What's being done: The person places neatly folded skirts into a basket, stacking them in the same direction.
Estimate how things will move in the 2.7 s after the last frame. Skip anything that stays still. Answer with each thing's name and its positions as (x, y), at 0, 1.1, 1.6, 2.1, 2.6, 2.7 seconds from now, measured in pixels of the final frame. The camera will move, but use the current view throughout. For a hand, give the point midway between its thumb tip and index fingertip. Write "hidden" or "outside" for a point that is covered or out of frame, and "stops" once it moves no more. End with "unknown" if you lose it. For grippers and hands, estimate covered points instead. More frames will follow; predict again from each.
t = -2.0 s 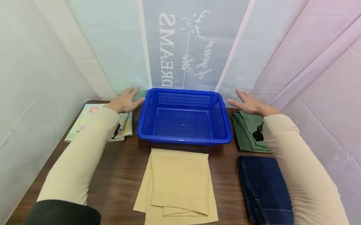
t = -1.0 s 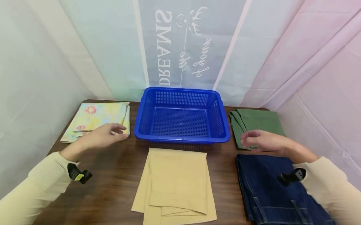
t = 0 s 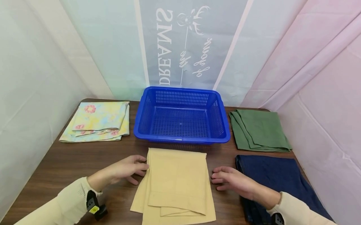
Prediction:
folded pale yellow skirt: (176, 185) (177, 183) (178, 181) (178, 181) (178, 166) (180, 157)
left hand: (148, 164) (160, 165) (157, 165) (157, 167) (155, 150) (156, 142)
right hand: (216, 176) (204, 172) (203, 175) (206, 172) (210, 154) (212, 147)

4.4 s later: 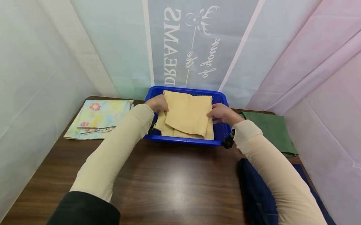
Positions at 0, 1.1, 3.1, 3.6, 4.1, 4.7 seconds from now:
folded dark blue denim skirt: (263, 194) (263, 194) (263, 194) (268, 193) (269, 193) (230, 189)
left hand: (169, 109) (174, 109) (156, 163) (156, 167) (158, 169) (161, 171)

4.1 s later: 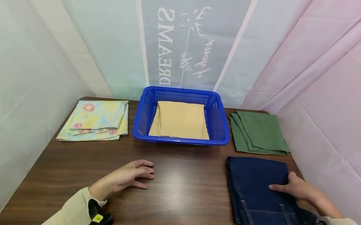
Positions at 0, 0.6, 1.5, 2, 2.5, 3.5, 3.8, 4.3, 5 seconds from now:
folded dark blue denim skirt: (263, 191) (225, 188) (185, 185) (184, 184) (186, 183) (186, 183) (188, 171) (191, 134) (188, 107)
left hand: (154, 169) (157, 171) (156, 169) (160, 167) (160, 167) (158, 168) (158, 156) (157, 116) (161, 92)
right hand: (284, 184) (247, 174) (213, 170) (207, 171) (209, 168) (210, 176) (214, 160) (219, 125) (212, 99)

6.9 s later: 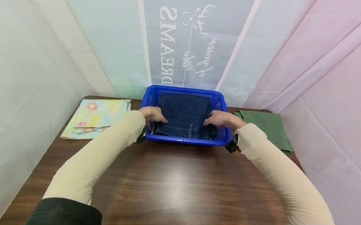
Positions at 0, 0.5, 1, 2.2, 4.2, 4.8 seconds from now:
folded green skirt: (268, 129) (268, 129) (268, 129) (260, 140) hidden (201, 177)
left hand: (166, 119) (167, 112) (167, 110) (169, 157) (158, 164) (159, 165)
right hand: (209, 119) (222, 107) (249, 106) (251, 140) unknown

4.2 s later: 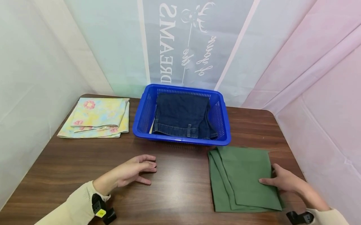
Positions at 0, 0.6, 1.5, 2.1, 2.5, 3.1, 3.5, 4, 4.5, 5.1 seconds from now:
folded green skirt: hidden (201, 176) (183, 174) (182, 175) (181, 174) (180, 175) (180, 176) (182, 167) (186, 130) (186, 107)
left hand: (157, 163) (158, 165) (168, 164) (166, 161) (164, 162) (163, 169) (162, 165) (161, 155) (164, 117) (166, 94)

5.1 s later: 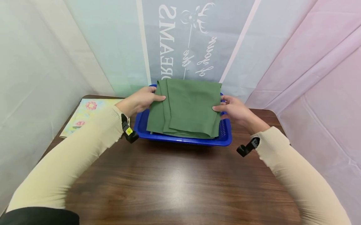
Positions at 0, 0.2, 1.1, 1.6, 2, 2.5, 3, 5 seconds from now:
folded green skirt: (187, 108) (184, 110) (183, 115) stops
folded pastel floral skirt: (89, 112) (89, 112) (89, 112) (89, 112) (89, 112) (102, 121) (101, 123) hidden
left hand: (167, 95) (165, 96) (163, 106) (142, 90) (115, 92) (110, 108) (111, 114) unknown
right hand: (216, 104) (212, 105) (209, 115) (212, 118) (213, 121) (218, 118) (217, 133) (212, 171)

